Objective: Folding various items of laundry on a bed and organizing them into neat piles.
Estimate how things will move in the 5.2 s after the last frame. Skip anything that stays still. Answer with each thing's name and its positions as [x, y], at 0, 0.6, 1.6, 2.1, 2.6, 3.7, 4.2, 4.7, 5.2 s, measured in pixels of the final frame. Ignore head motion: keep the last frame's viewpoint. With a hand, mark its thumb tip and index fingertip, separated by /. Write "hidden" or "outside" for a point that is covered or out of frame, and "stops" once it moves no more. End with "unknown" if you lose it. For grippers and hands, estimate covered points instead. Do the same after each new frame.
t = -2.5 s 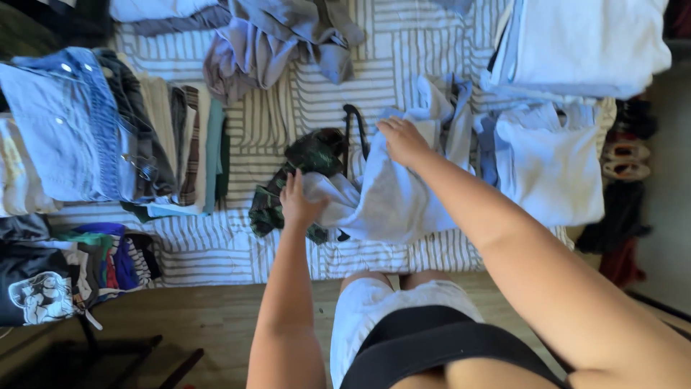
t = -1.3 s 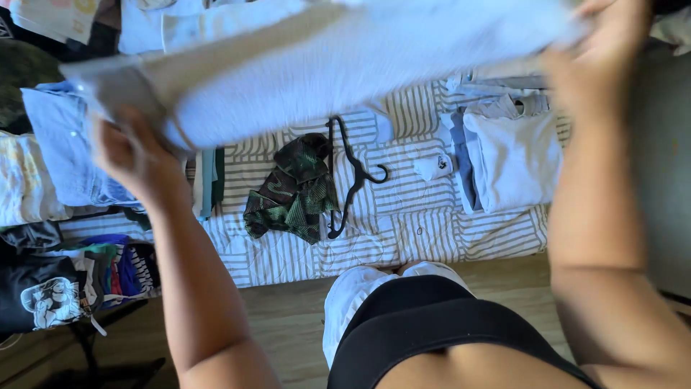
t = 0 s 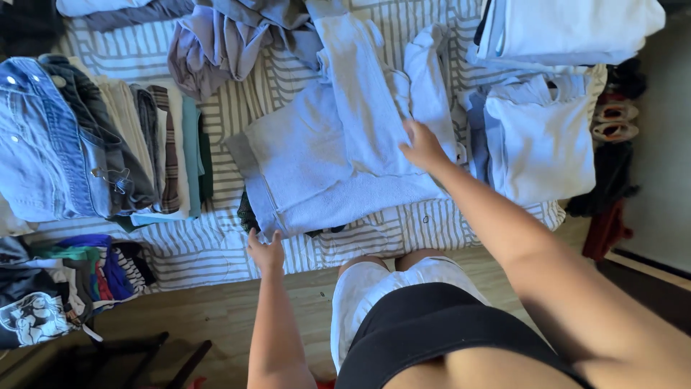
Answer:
light gray hoodie: [351, 151] [335, 142] [339, 152] [350, 144] [348, 141] [353, 159] [346, 171] [338, 174] [355, 167]
left hand: [280, 232]/[257, 228] [284, 210]/[282, 207] [252, 232]/[249, 230] [260, 232]/[253, 237] [255, 146]/[237, 147] [310, 165]/[304, 162] [312, 161]/[314, 154] [265, 214]/[256, 210] [255, 210]/[248, 211]
right hand: [402, 145]/[408, 124] [340, 88]/[334, 70] [414, 210]/[403, 199] [422, 197]/[417, 189] [371, 48]/[381, 38] [388, 134]/[390, 128] [403, 195]/[399, 181] [373, 144]/[372, 134] [415, 83]/[445, 56]

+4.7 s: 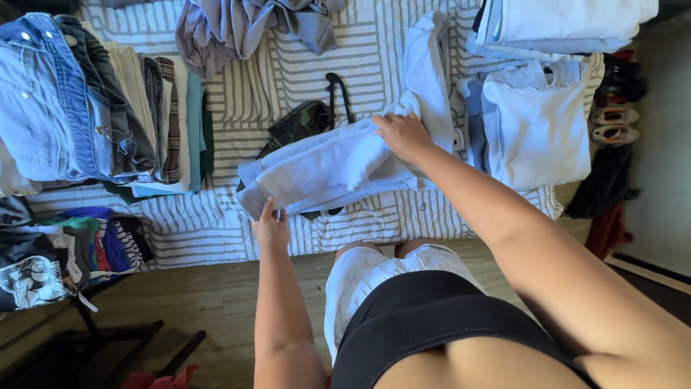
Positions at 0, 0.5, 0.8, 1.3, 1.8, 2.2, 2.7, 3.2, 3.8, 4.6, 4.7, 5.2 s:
light gray hoodie: [343, 162] [360, 156] [367, 154] [387, 140] [359, 169] [337, 174] [353, 171] [350, 170] [335, 176] [293, 196] [294, 198] [290, 214]
left hand: [270, 198]/[261, 194] [261, 194]/[253, 195] [265, 189]/[260, 192] [253, 186]/[230, 187] [398, 179]/[393, 172] [323, 189]/[323, 185] [409, 195]/[426, 187] [359, 178]/[353, 174] [397, 217]/[367, 180] [328, 211]/[325, 205] [329, 213]/[330, 210] [292, 244]/[308, 234]
right hand: [379, 133]/[378, 123] [422, 76]/[452, 51] [461, 66]/[465, 69] [560, 102]/[569, 85] [452, 166]/[438, 147] [391, 167]/[383, 147] [435, 136]/[432, 128] [428, 146]/[428, 125] [415, 169]/[420, 158] [312, 179]/[306, 146] [313, 179]/[313, 148] [300, 197]/[311, 181]

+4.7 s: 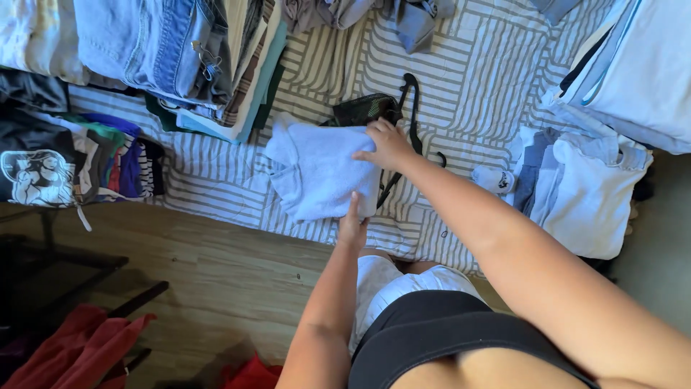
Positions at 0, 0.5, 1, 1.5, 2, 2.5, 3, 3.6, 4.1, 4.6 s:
light gray hoodie: [324, 170] [321, 184] [495, 188] [668, 193] [645, 184] [624, 187] [642, 195] [632, 169] stops
left hand: [354, 196]/[351, 193] [311, 214]/[326, 209] [455, 219]/[443, 195] [614, 239]/[595, 210] [584, 210]/[569, 201] [592, 152]/[562, 145] [599, 159]/[592, 137] [609, 207]/[599, 172] [610, 205]/[596, 171] [425, 171]/[419, 152]
right hand: [354, 157]/[364, 126] [340, 169]/[352, 157] [507, 226]/[524, 174] [682, 220]/outside [660, 214]/[664, 208] [663, 177]/[656, 187] [684, 191]/outside [570, 200]/[612, 177] [566, 199]/[607, 175] [552, 185]/[591, 160]

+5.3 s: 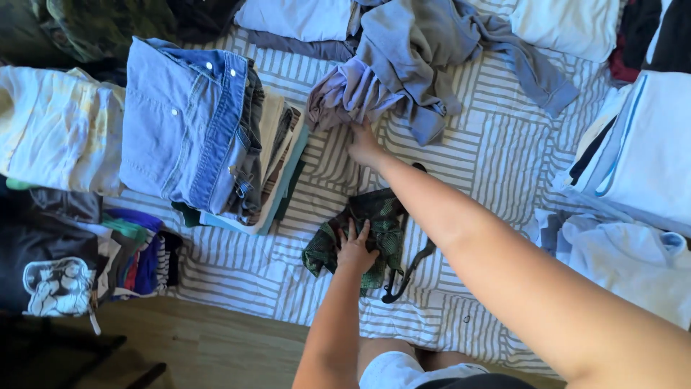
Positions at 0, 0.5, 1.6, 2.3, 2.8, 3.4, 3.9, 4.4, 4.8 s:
lavender shorts: [351, 95] [405, 175] hidden outside outside outside outside outside outside
left hand: [378, 255]/[369, 220] [355, 207]/[363, 209] outside outside outside outside outside outside outside
right hand: [351, 144]/[350, 117] [421, 222]/[447, 221] outside outside outside outside outside outside outside

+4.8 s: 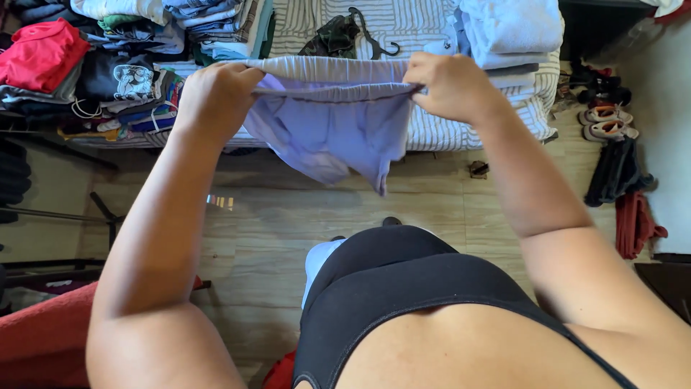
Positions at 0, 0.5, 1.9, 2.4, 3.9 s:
lavender shorts: [333, 121] [324, 115] [357, 129] [369, 116] [426, 182]
left hand: [256, 99]/[259, 84] [243, 90]/[240, 78] [299, 76]/[295, 61] [275, 56]/[274, 46] [403, 192]/[401, 146]
right hand: [416, 98]/[405, 87] [404, 103]/[411, 94] [450, 120]/[442, 103] [454, 69]/[461, 54] [422, 151]/[415, 132]

